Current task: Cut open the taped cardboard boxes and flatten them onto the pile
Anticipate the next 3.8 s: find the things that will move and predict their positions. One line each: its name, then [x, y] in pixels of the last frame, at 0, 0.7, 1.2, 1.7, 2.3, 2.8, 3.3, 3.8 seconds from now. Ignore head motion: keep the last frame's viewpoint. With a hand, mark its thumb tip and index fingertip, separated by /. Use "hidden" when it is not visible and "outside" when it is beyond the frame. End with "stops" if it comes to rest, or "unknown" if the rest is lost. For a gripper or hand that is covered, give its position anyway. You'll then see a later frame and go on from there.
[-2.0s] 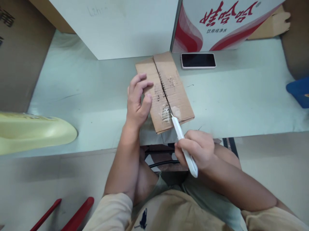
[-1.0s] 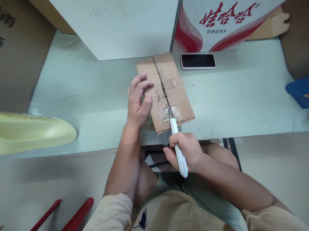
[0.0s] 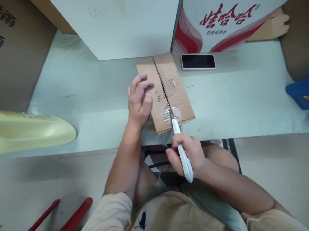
small brown cardboard box: [166, 94] [166, 93] [167, 94] [166, 93] [167, 94] [167, 92] [168, 91] [169, 89]
white utility knife: [181, 146] [186, 149] [191, 155] [200, 161] [208, 166] [224, 141] [205, 108] [203, 108]
left hand: [151, 97]/[153, 85] [152, 96]/[154, 85] [151, 96]/[152, 84] [152, 97]/[152, 84] [151, 96]/[152, 84] [156, 93]/[153, 84] [162, 101]/[158, 86] [183, 132]/[170, 88]
right hand: [170, 147]/[175, 151] [175, 149]/[179, 151] [180, 153]/[185, 158] [187, 157]/[193, 163] [195, 161]/[199, 168] [199, 141]/[213, 148] [194, 116]/[197, 110] [188, 114]/[192, 110]

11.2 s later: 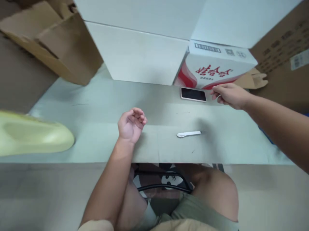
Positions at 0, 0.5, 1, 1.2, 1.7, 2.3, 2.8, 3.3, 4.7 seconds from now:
brown cardboard box with clear tape: [65, 50] [65, 50] [68, 63] [98, 85] [178, 146] [176, 161] [173, 169] [173, 168] [171, 144]
left hand: [132, 109]/[139, 113] [97, 113]/[96, 118] [77, 116]/[87, 121] [2, 147]/[18, 148] [131, 124]/[146, 133] [144, 181]/[150, 166] [148, 172]/[145, 154] [148, 173]/[154, 160] [157, 166]/[160, 170]
right hand: [212, 89]/[211, 95] [74, 83]/[74, 87] [67, 76]/[70, 78] [109, 105]/[118, 117] unknown

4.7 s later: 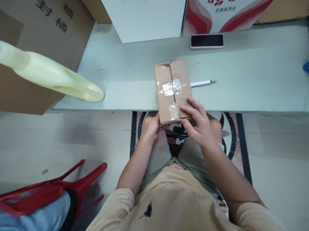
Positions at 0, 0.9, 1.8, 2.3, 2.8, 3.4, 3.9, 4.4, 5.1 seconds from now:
white utility knife: [202, 83] [202, 83] [245, 98] [215, 101] [194, 103] [191, 107] [190, 107] [189, 108] [193, 113]
left hand: [162, 112]/[165, 116] [160, 85]/[165, 80] [158, 86]/[167, 80] [158, 87]/[166, 80] [158, 86]/[166, 80] [158, 87]/[166, 81] stops
right hand: [182, 121]/[180, 110] [205, 99]/[198, 96] [236, 80]/[229, 90] unknown

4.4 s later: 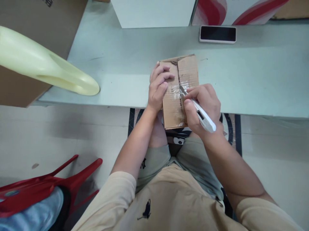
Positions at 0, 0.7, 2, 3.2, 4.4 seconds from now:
white utility knife: [199, 111] [204, 116] [271, 122] [223, 93] [223, 93]
brown cardboard box with clear tape: [179, 92] [179, 92] [183, 91] [170, 82] [174, 87]
left hand: [165, 84]/[173, 79] [165, 86]/[172, 79] [165, 84]/[171, 77] [153, 87]/[151, 87] [161, 115]/[156, 106]
right hand: [185, 102]/[185, 103] [190, 106]/[188, 109] [275, 121]/[252, 124] [192, 114]/[192, 102] [186, 119]/[201, 98]

